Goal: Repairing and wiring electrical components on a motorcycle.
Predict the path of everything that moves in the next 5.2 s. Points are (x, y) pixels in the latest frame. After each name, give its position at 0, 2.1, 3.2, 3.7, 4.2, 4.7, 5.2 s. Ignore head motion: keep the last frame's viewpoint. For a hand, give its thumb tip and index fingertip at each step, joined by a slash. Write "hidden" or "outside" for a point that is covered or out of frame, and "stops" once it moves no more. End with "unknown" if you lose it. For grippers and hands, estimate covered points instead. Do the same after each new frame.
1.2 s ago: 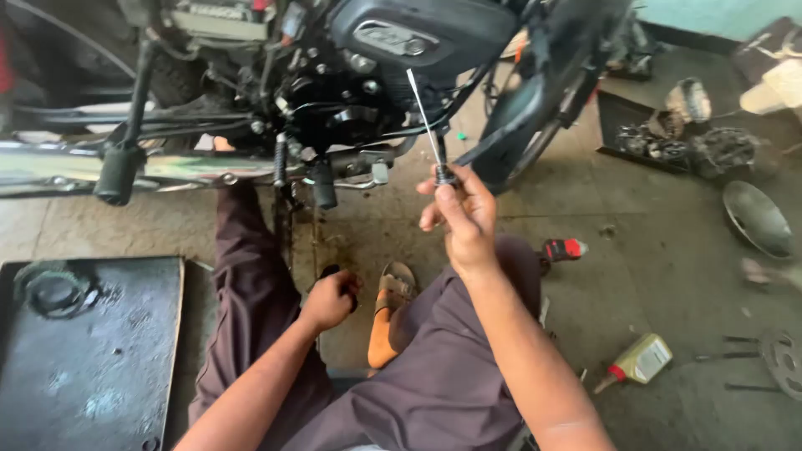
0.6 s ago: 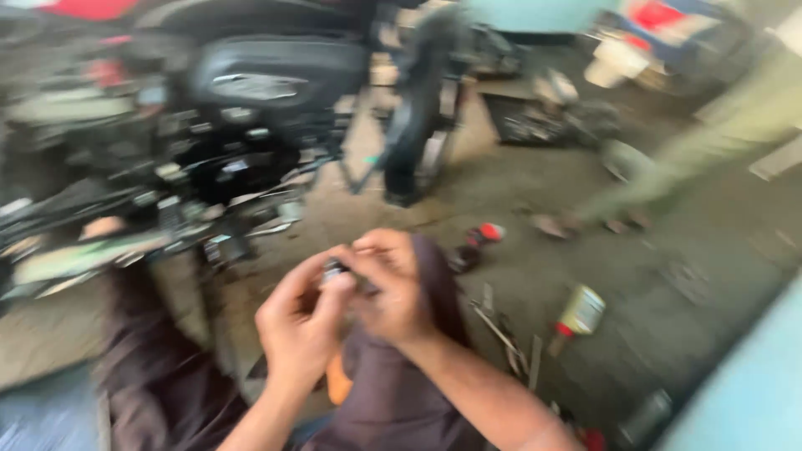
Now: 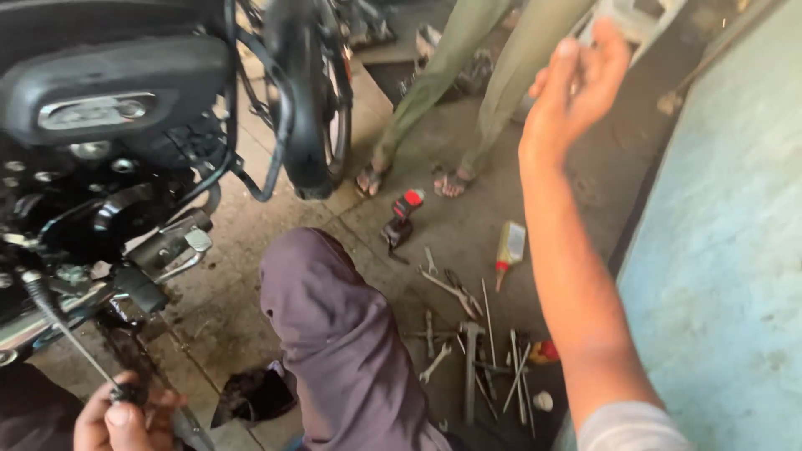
oil dipstick with black cap: (119, 386) hidden hidden hidden (250, 402) (271, 392) (264, 387)

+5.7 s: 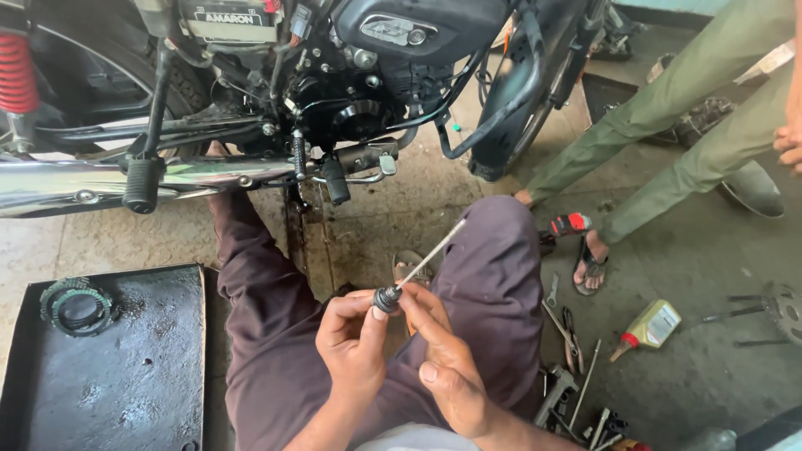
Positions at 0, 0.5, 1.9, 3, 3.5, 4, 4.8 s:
oil dipstick with black cap: (397, 289) (407, 296) (340, 302) (393, 306) (388, 305) (392, 300) (393, 283)
left hand: (381, 308)/(374, 305) (391, 309)/(377, 308) (333, 319)/(340, 308) (385, 317)/(395, 305) (378, 318)/(389, 308) (380, 314)/(386, 301) (388, 306)/(372, 308)
right hand: (429, 375)/(400, 296) (460, 326)/(435, 290) outside (476, 349)/(429, 300) (438, 361)/(402, 301) (432, 359)/(401, 295) (424, 382)/(394, 314)

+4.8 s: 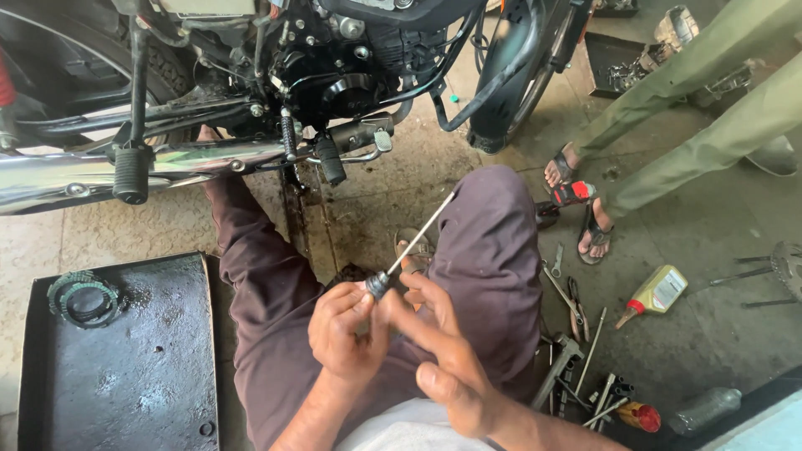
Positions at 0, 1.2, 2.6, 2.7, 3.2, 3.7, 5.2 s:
oil dipstick with black cap: (387, 274) (380, 294) hidden hidden hidden hidden hidden
dark cloth rag: (348, 276) (348, 276) (362, 296) (370, 300) (365, 296) (368, 286) (367, 279)
left hand: (383, 297)/(367, 301) (366, 306)/(373, 292) (347, 56)/(346, 34) (358, 56)/(360, 37) (363, 52)/(368, 38) (374, 54)/(381, 42) (369, 51)/(349, 45)
right hand: (422, 373)/(389, 306) (408, 335)/(400, 281) (371, 290)/(353, 279) (367, 302)/(356, 295) (369, 296)/(361, 289) (368, 266)/(370, 254) (410, 131)/(410, 130)

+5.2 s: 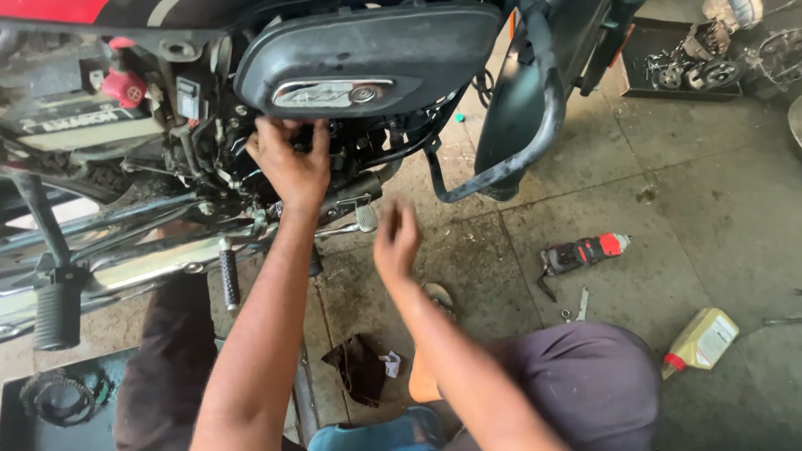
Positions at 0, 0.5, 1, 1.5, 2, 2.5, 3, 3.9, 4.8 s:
oil dipstick with black cap: hidden hidden hidden hidden hidden (379, 116) (358, 130) (327, 121) hidden
dark cloth rag: (357, 368) (357, 368) (329, 350) (375, 345) (369, 388) (364, 368) (365, 364) (365, 363) (358, 330)
left hand: (319, 124)/(289, 125) (319, 123)/(290, 123) (371, 375)/(365, 353) (380, 353)/(367, 350) (371, 378)/(360, 391) (371, 363)/(359, 367) (373, 361)/(362, 361) (375, 356)/(362, 359) outside
right hand: (385, 210)/(385, 207) (324, 128)/(330, 110) (322, 117)/(330, 96) (310, 121)/(325, 103) (351, 103)/(356, 92) (408, 115)/(405, 99) (367, 135)/(383, 114) (325, 119)/(335, 99) (370, 336)/(365, 324)

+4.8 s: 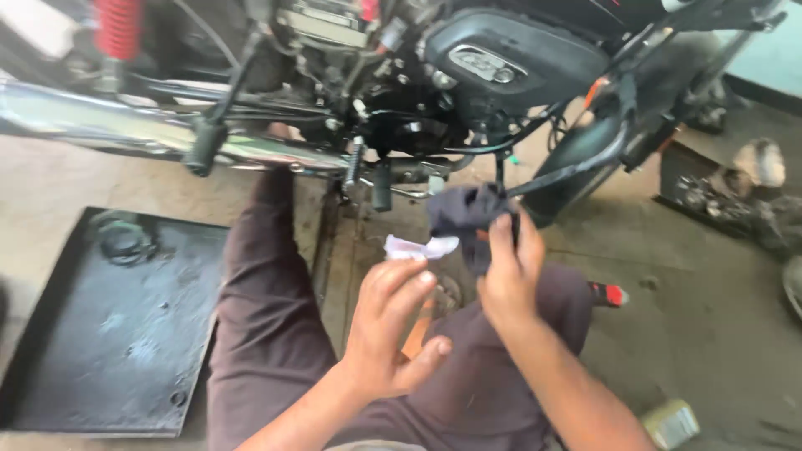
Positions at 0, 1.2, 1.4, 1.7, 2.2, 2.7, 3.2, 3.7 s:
left hand: (449, 331)/(426, 263) (425, 336)/(414, 296) (428, 332)/(414, 299) (439, 343)/(425, 308) (457, 330)/(429, 300) (413, 307)/(394, 284) (404, 303)/(389, 283) (406, 310)/(392, 288)
right hand: (470, 235)/(466, 228) (459, 116)/(459, 97) (462, 118)/(477, 119) (445, 102)/(470, 94) (425, 114)/(443, 105) (451, 104)/(468, 91) (444, 91)/(465, 82) (448, 109)/(469, 106)

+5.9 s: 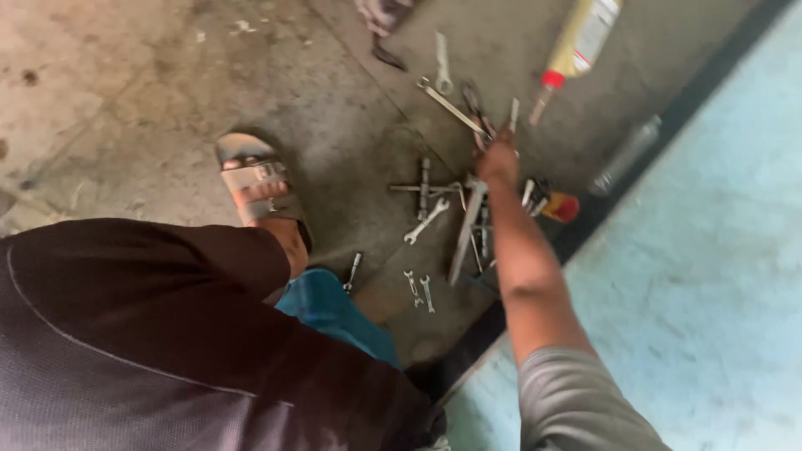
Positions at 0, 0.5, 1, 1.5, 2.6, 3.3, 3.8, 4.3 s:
pliers with pinkish handles: (480, 120) (502, 153) (547, 223) outside outside hidden outside hidden
left hand: (49, 395)/(51, 368) (72, 403)/(47, 375) outside unknown
right hand: (476, 154)/(509, 123) (485, 151)/(498, 169) (552, 249)/(539, 193) outside outside unknown

